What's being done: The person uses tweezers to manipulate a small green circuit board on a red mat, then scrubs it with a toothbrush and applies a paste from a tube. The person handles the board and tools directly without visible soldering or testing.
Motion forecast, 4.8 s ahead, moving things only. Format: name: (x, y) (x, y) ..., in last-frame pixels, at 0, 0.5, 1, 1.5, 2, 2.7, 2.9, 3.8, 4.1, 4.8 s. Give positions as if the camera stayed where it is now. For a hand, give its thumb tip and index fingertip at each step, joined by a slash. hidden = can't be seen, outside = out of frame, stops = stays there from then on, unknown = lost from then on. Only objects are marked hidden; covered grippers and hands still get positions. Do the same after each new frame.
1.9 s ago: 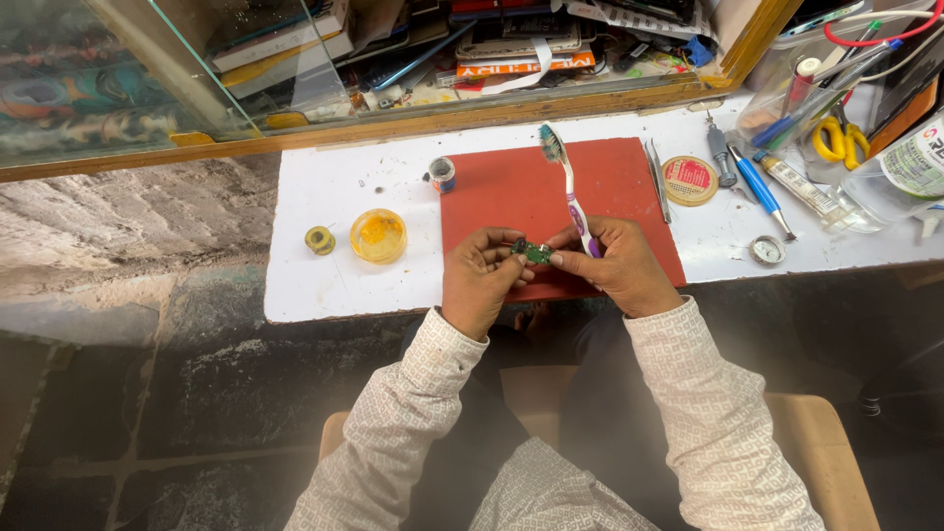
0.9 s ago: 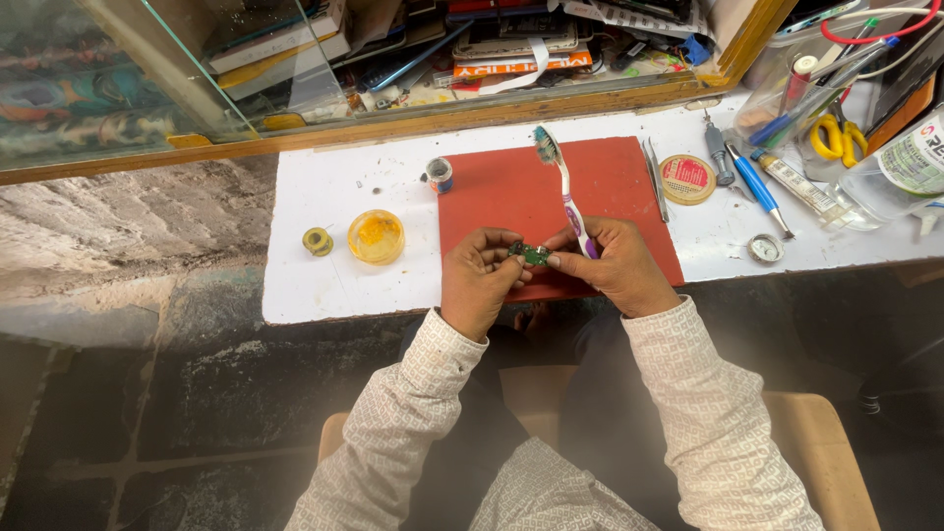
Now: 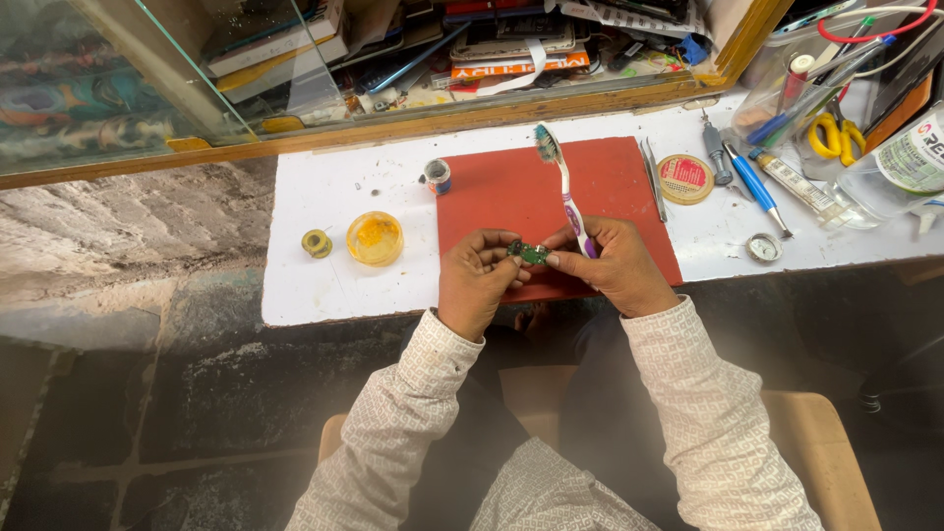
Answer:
small green circuit board: (528, 254) (528, 252) (536, 237) (587, 247) (566, 234) (575, 293) (570, 308) (566, 289) (572, 289) (561, 302)
purple and white toothbrush: (566, 196) (574, 197) (591, 193) (670, 223) (632, 206) (600, 219) (593, 222) (636, 272) (644, 270) (637, 281)
left hand: (516, 257)/(516, 241) (514, 255)/(514, 235) (515, 258)/(509, 231) (531, 281)/(522, 258) (538, 291)/(528, 269) (548, 294)/(548, 303) (553, 313)/(552, 324) (554, 309)/(561, 318) (546, 300)/(539, 297) (534, 277)/(524, 254)
right hand: (551, 259)/(545, 249) (552, 256)/(551, 246) (558, 250)/(559, 240) (602, 273)/(616, 268) (579, 258)/(585, 254) (594, 279)/(586, 270) (581, 286)/(574, 271) (582, 324)/(588, 315) (587, 326)/(598, 316) (578, 335)/(606, 331)

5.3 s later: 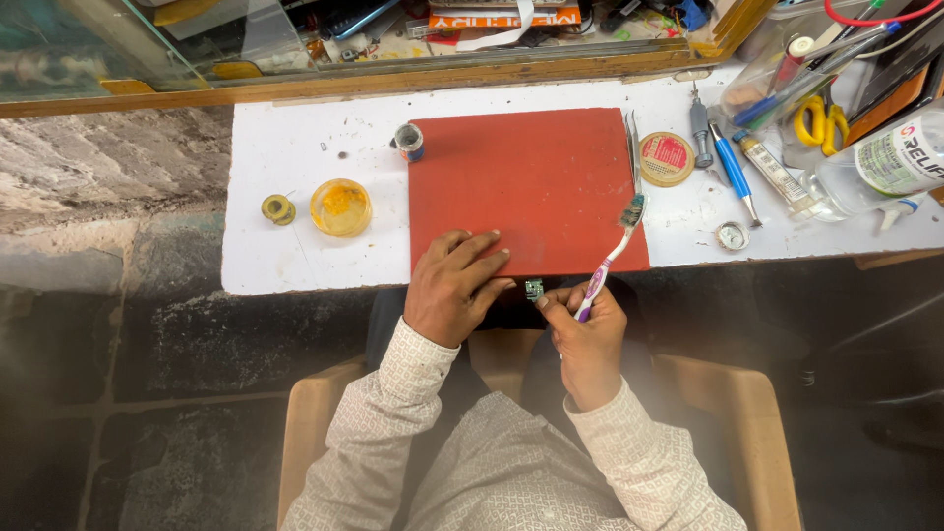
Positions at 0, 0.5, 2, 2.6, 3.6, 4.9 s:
purple and white toothbrush: (606, 263) (638, 244) (607, 157) stops
paste tube with white label: (774, 173) (774, 173) (605, 350) (586, 361) (602, 290) (598, 286)
small blue tube cap: (739, 136) (739, 136) (547, 347) (534, 363) (513, 307) (522, 300)
left hand: (506, 282)/(501, 251) (506, 290)/(502, 273) (541, 373)/(530, 337) (540, 379)/(534, 348) (512, 307)/(517, 297) (521, 300)/(526, 289)
right hand: (545, 301)/(573, 306) (619, 286)/(609, 269) (654, 364)/(655, 335) (625, 350)/(612, 354) (643, 280)/(636, 282) (629, 275)/(628, 278)

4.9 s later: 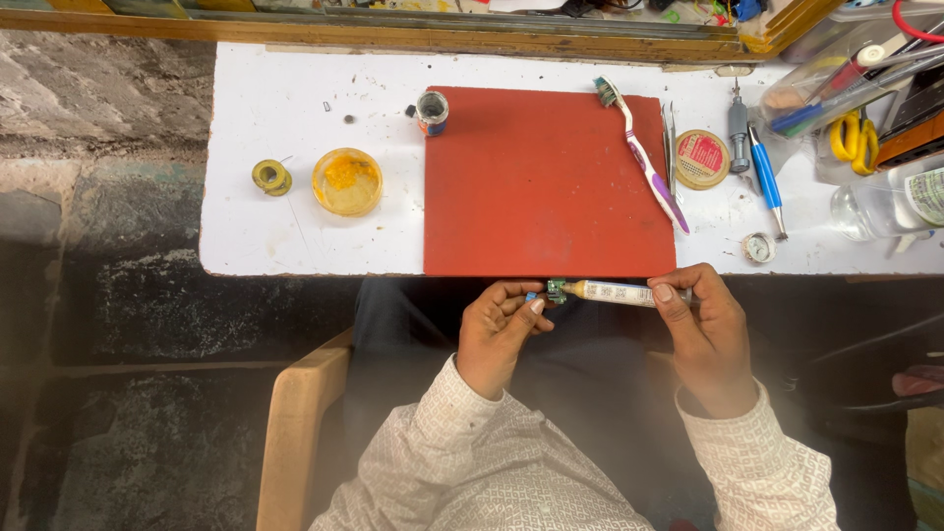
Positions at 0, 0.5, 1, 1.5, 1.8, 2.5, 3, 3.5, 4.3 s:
paste tube with white label: (622, 294) (621, 293) (624, 293) (622, 293) (621, 293) (612, 294) (602, 297) (594, 298) (644, 290)
right hand: (662, 287)/(657, 289) (658, 288)/(655, 290) (665, 288)/(665, 291) (658, 289)/(657, 291) (654, 288)/(655, 290) (638, 290)/(647, 290) (624, 295)/(636, 293) (614, 299)/(627, 300) (695, 282)/(685, 285)

